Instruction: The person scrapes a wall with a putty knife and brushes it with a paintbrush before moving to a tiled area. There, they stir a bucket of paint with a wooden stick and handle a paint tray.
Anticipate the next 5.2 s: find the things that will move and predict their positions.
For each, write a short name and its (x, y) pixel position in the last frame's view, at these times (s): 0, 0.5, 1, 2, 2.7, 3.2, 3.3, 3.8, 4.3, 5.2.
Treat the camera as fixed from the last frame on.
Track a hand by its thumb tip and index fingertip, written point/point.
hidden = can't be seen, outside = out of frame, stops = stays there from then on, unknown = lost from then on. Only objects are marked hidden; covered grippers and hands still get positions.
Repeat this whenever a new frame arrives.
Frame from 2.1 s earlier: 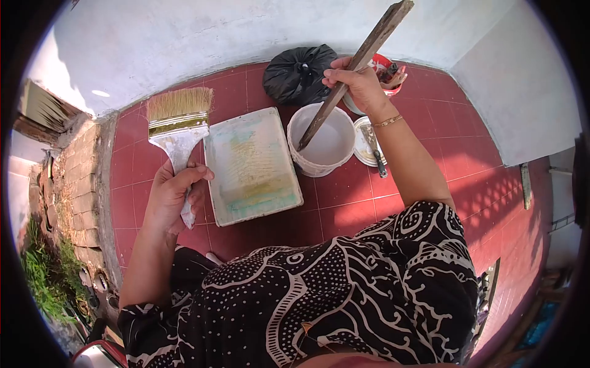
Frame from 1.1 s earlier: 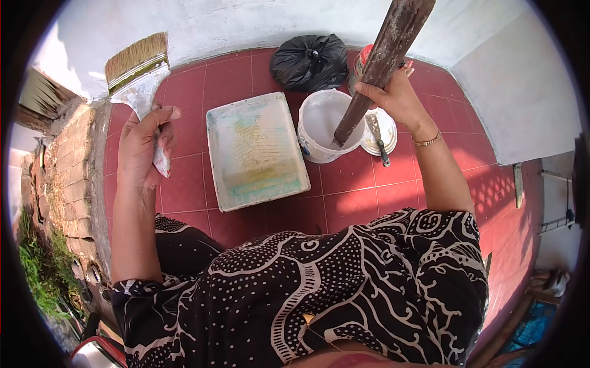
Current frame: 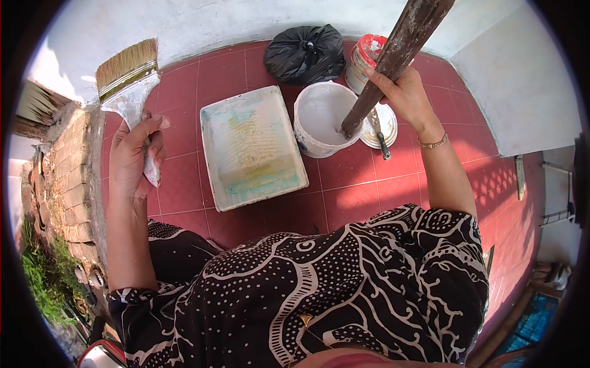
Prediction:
wide paintbrush with white handle: (130, 101) (130, 102) (136, 100) (143, 97) (144, 101) (147, 99) (147, 99) (149, 98) hidden hidden
long wooden stick: (391, 66) (437, 78) (452, 96) (452, 99) (451, 103) (449, 113) (450, 119) (441, 118) (450, 114) (454, 118)
left hand: (154, 117)/(150, 115) (153, 119)/(149, 116) (159, 117)/(155, 114) (165, 116)/(161, 112) (166, 118)/(162, 116) unknown
right hand: (371, 71)/(372, 70) (453, 60)/(441, 67) (498, 85)/(488, 86) (480, 83)/(472, 88) (511, 104)/(501, 105) (489, 114)/(481, 102) (479, 121)/(473, 106) (483, 115)/(468, 101) (495, 112)/(489, 110) (490, 112)/(486, 112)

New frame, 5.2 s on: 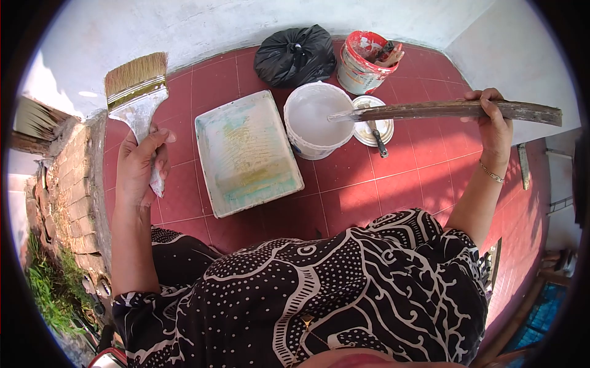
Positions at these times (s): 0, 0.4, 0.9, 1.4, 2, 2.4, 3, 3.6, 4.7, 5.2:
long wooden stick: (446, 109) (446, 111) (444, 103) (445, 107) (446, 108) (446, 103) (452, 107) (451, 107) (456, 99) (494, 85)
right hand: (484, 99)/(479, 99) (484, 96)/(479, 95) (488, 91)/(482, 91) (486, 90)/(481, 93) (486, 92)/(479, 94) (494, 92)/(488, 95) (492, 91)/(488, 96) (491, 91)/(487, 96) (513, 102)/(507, 104) (522, 89)/(518, 92)

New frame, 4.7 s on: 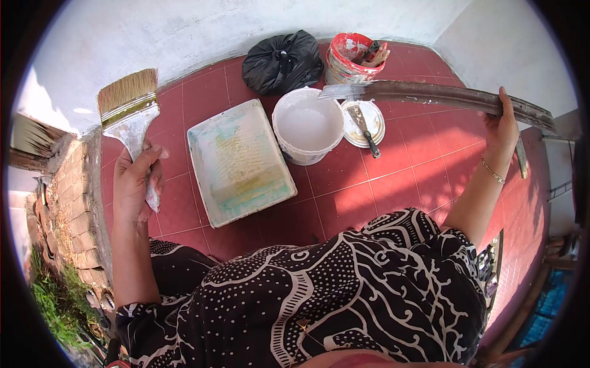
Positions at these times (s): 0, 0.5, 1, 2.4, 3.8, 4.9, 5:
wide paintbrush with white handle: (131, 131) (135, 129) (132, 132) (145, 127) (142, 128) (149, 129) (149, 129)
long wooden stick: (442, 94) (480, 75) (431, 35) (426, 150) (420, 126) (415, 166) (413, 164)
left hand: (154, 147)/(150, 146) (158, 148)/(153, 146) (154, 151)/(149, 148) (164, 144)/(160, 143) (161, 146)/(157, 144) (170, 146)/(164, 144) (169, 146)/(164, 145)
right hand: (501, 91)/(496, 93) (510, 77)/(507, 80) (430, 20)/(431, 33) (459, 174)/(449, 171) (475, 138)/(466, 137) (444, 187)/(438, 187) (441, 187)/(435, 187)

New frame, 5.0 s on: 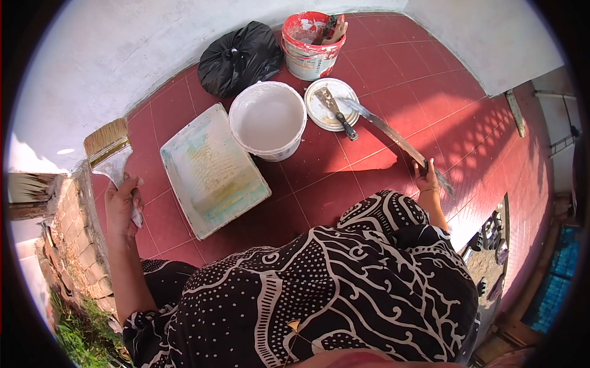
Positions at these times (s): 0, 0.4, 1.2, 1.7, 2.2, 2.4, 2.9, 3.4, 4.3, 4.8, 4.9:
wide paintbrush with white handle: (112, 166) (116, 162) (115, 160) (117, 162) (118, 161) (121, 159) (118, 158) (118, 161) (117, 171) (141, 153) (153, 136)
long wooden stick: (398, 139) (397, 144) (396, 142) (399, 136) (395, 139) (395, 140) (398, 137) (391, 141) (368, 144) stops
left hand: (133, 177)/(129, 176) (137, 175)/(133, 175) (136, 175)/(132, 175) (137, 176)/(132, 175) (140, 174)/(135, 173) (141, 174)/(138, 172) (140, 176)/(135, 174) (141, 180)/(135, 180) (141, 188)/(136, 188) (151, 159)/(166, 157) (162, 142)/(182, 138)
right hand: (432, 159)/(425, 160) (425, 159)/(418, 161) (400, 151)/(407, 146) (400, 143)/(401, 144) (393, 147)/(398, 141) (392, 147)/(398, 140) (395, 143)/(401, 137) (391, 150)/(396, 135) (388, 99)/(380, 90) (287, 139)/(287, 134) (258, 171)/(253, 145)

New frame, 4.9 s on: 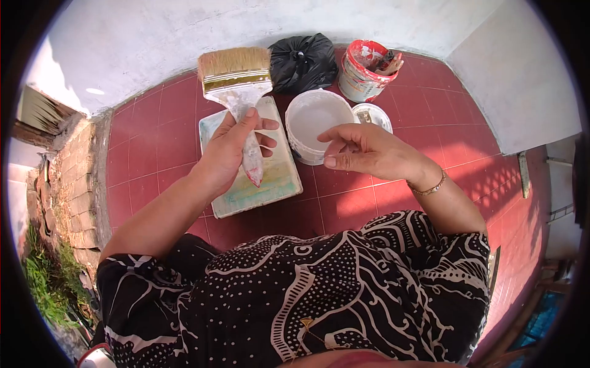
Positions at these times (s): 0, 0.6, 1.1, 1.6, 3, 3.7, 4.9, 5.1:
wide paintbrush with white handle: (239, 98) (322, 100) (363, 88) (387, 98) (367, 114) (363, 120) stops
left hand: (251, 106)/(263, 112) (311, 100)/(337, 133) (281, 114)/(275, 118) (288, 115)/(281, 122) (244, 96)/(229, 95) (244, 86)/(235, 87) unknown
right hand: (333, 161)/(327, 139) (328, 125)/(328, 96) (393, 67)/(393, 72) (418, 84)/(413, 87) (392, 93)/(390, 101) (384, 96)/(382, 105) (377, 97)/(377, 105) (376, 99)/(375, 106)

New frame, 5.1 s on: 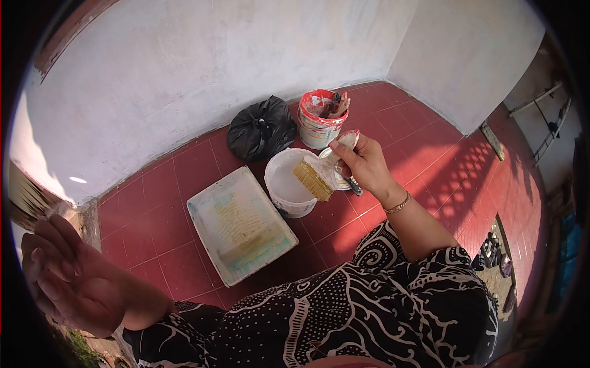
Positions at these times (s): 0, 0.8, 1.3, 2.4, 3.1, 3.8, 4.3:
wide paintbrush with white handle: (327, 167) (326, 173) (323, 173) (319, 174) (361, 158) (373, 168) (350, 167)
left hand: (47, 280)/(32, 243) outside unknown
right hand: (335, 145)/(336, 150) (333, 149)/(333, 153) (331, 151)/(332, 155) (330, 150)/(331, 156) (384, 129)/(379, 136) (392, 136)/(388, 145) (367, 136)/(365, 144)

